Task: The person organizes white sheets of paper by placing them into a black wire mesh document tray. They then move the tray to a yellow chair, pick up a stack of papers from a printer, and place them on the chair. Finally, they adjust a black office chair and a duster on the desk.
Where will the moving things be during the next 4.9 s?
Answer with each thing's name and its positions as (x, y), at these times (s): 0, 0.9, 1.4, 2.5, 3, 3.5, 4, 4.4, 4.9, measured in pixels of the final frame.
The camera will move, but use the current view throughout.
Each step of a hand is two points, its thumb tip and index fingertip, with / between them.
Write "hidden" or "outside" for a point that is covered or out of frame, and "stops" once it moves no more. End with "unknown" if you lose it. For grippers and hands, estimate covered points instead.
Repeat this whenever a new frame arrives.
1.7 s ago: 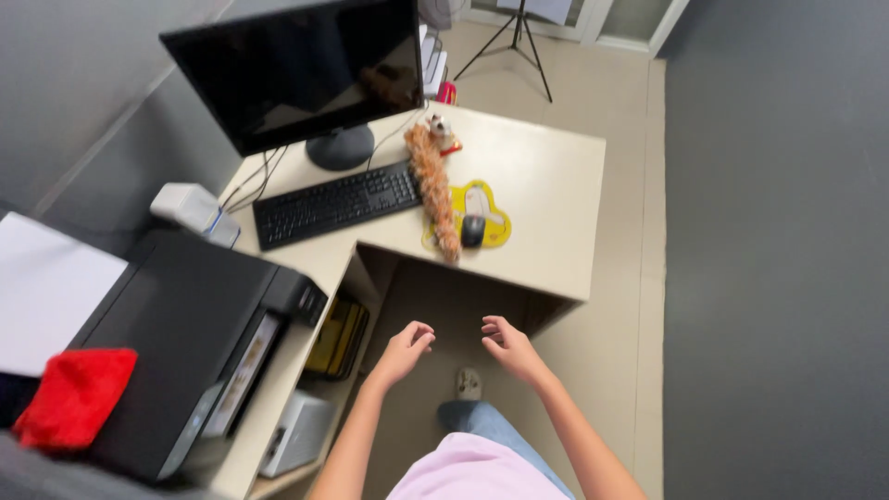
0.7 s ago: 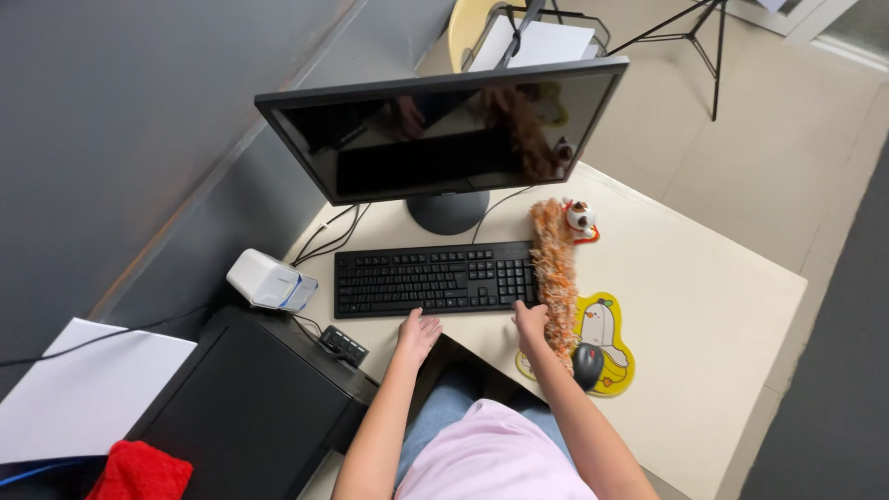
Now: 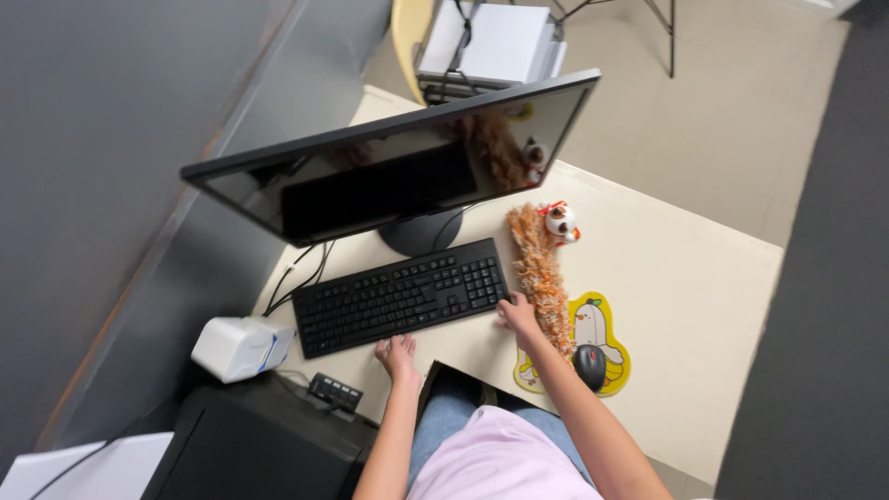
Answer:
white and red lucky cat figurine: (560, 222) (558, 212) (550, 162) stops
fluffy orange duster: (543, 287) (538, 307) (543, 298) (528, 310) (517, 321) (524, 289) (511, 266) (505, 267) (511, 284)
black computer mouse: (590, 367) (590, 367) (590, 367) (579, 350) (577, 353) (578, 316) (564, 265) (553, 248) (555, 239)
yellow banana mouse pad: (581, 347) (581, 347) (581, 347) (581, 347) (569, 343) (571, 308) (554, 261) (539, 240) (546, 227)
left hand: (399, 335)/(386, 337) (549, 234)/(541, 213) (553, 216)/(544, 198) (553, 314)/(544, 311) (540, 330)/(531, 326) (553, 294)/(542, 287) (536, 268)/(524, 251) (530, 269)/(517, 254) (537, 276)/(525, 262)
right hand: (500, 304)/(508, 292) (547, 223)/(577, 200) (543, 174)/(559, 148) (579, 358)/(604, 333) (617, 353)/(630, 346) (622, 308)/(628, 308) (604, 240)/(607, 238) (584, 208)/(588, 206) (593, 212)/(596, 205)

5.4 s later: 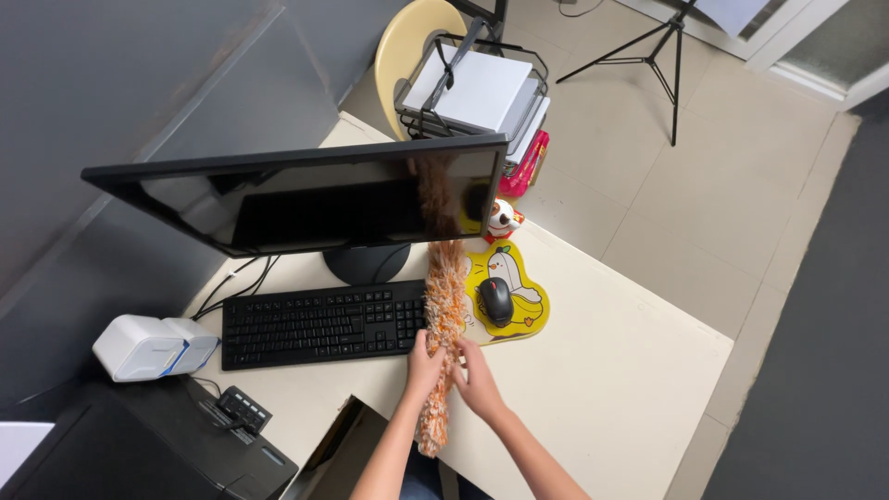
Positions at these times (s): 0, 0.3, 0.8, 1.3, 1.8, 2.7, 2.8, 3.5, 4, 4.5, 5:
fluffy orange duster: (443, 340) (416, 314) (425, 277) (425, 277) hidden hidden hidden hidden hidden hidden hidden
left hand: (442, 348)/(433, 334) (397, 336)/(385, 320) outside outside outside outside outside outside outside outside outside
right hand: (453, 366)/(455, 340) (405, 379)/(405, 338) outside outside outside outside outside outside outside outside outside

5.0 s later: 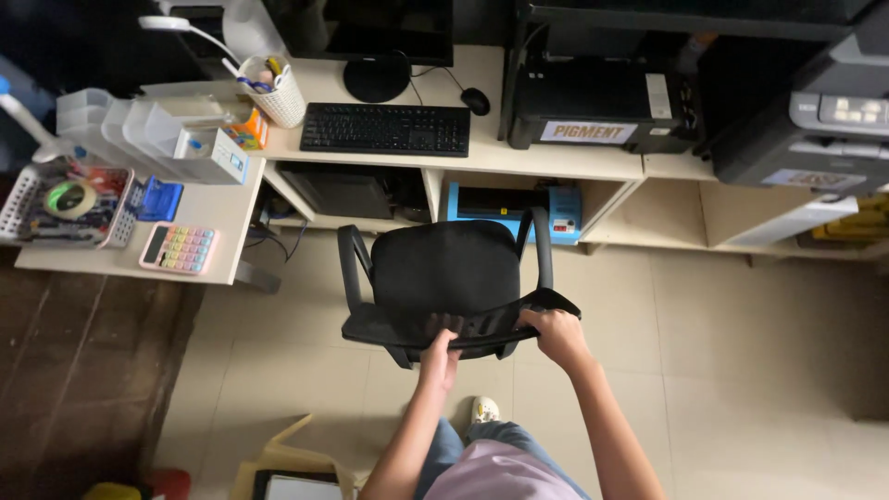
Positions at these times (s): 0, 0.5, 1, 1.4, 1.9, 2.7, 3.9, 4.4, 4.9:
left hand: (452, 334)/(436, 310) (440, 329)/(452, 331) (296, 322)/(312, 312) (191, 281)/(206, 273) (137, 278)/(151, 273) (91, 218)/(105, 218) (246, 231)/(260, 235) (363, 287)/(379, 294) (441, 322)/(456, 329)
right hand: (545, 327)/(521, 321) (481, 342)/(474, 317) (317, 321)/(313, 296) (194, 274)/(200, 251) (139, 257)/(139, 239) (119, 191)/(120, 182) (222, 223)/(239, 201) (348, 311)/(373, 290) (431, 350)/(459, 335)

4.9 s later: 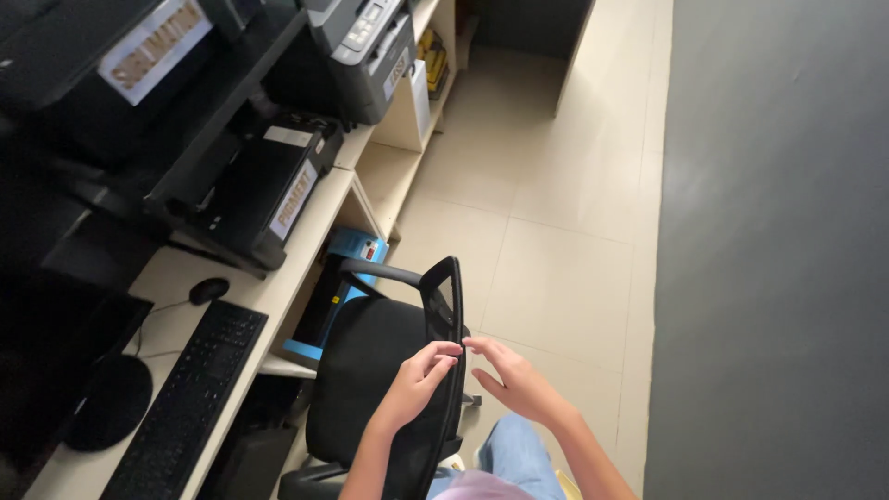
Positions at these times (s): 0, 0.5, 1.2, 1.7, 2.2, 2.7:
left hand: (449, 358)/(458, 347) (525, 230)/(522, 223) (490, 115)/(485, 114) outside outside outside
right hand: (475, 372)/(466, 342) (528, 241)/(520, 218) (533, 98)/(522, 88) outside outside outside

